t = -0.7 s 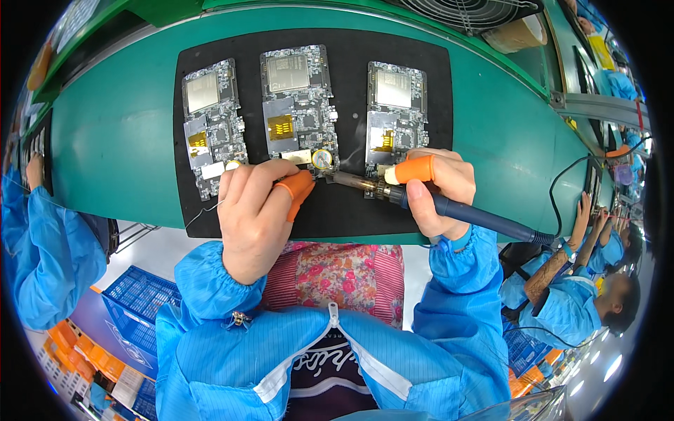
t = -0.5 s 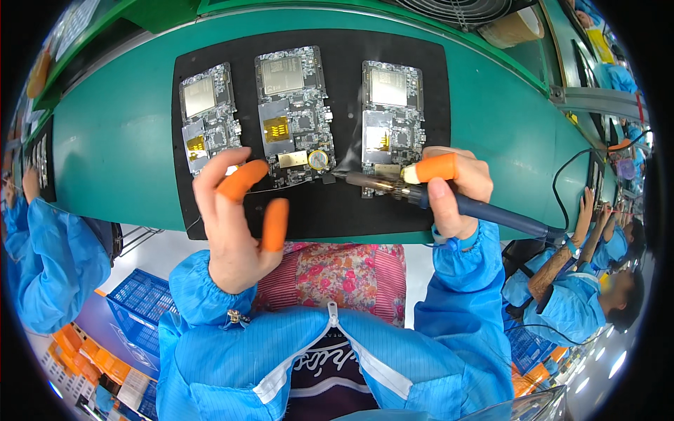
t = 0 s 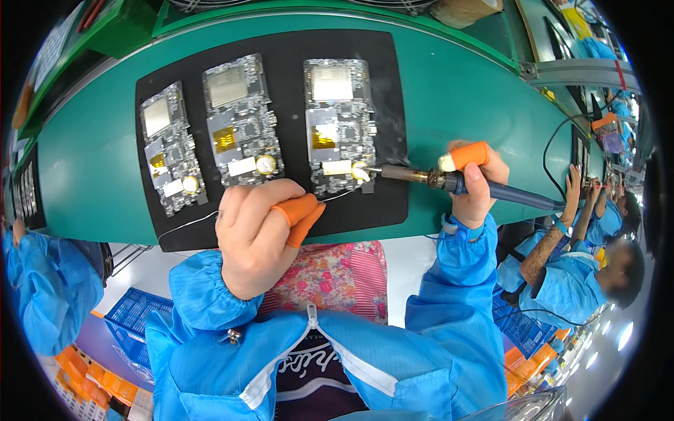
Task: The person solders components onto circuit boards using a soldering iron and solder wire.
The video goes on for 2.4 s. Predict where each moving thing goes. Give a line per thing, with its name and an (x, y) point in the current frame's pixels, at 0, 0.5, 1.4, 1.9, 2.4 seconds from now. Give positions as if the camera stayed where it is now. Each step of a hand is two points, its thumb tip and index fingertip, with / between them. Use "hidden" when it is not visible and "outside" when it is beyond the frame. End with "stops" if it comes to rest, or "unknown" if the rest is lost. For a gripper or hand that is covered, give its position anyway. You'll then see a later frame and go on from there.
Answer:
blue-handled soldering iron: (465, 183) (466, 199) (463, 199) (469, 203) (458, 209)
thin silver solder wire: (215, 213) (240, 209) (261, 202) (219, 223) (235, 217)
left hand: (306, 209)/(297, 199) (321, 205)/(318, 202) (338, 200)/(343, 190) (302, 206)/(306, 194) (313, 211)/(310, 201)
right hand: (468, 170)/(451, 155) (453, 183)/(442, 171) (446, 181)/(437, 174) (455, 189)/(445, 177) (442, 192)/(435, 182)

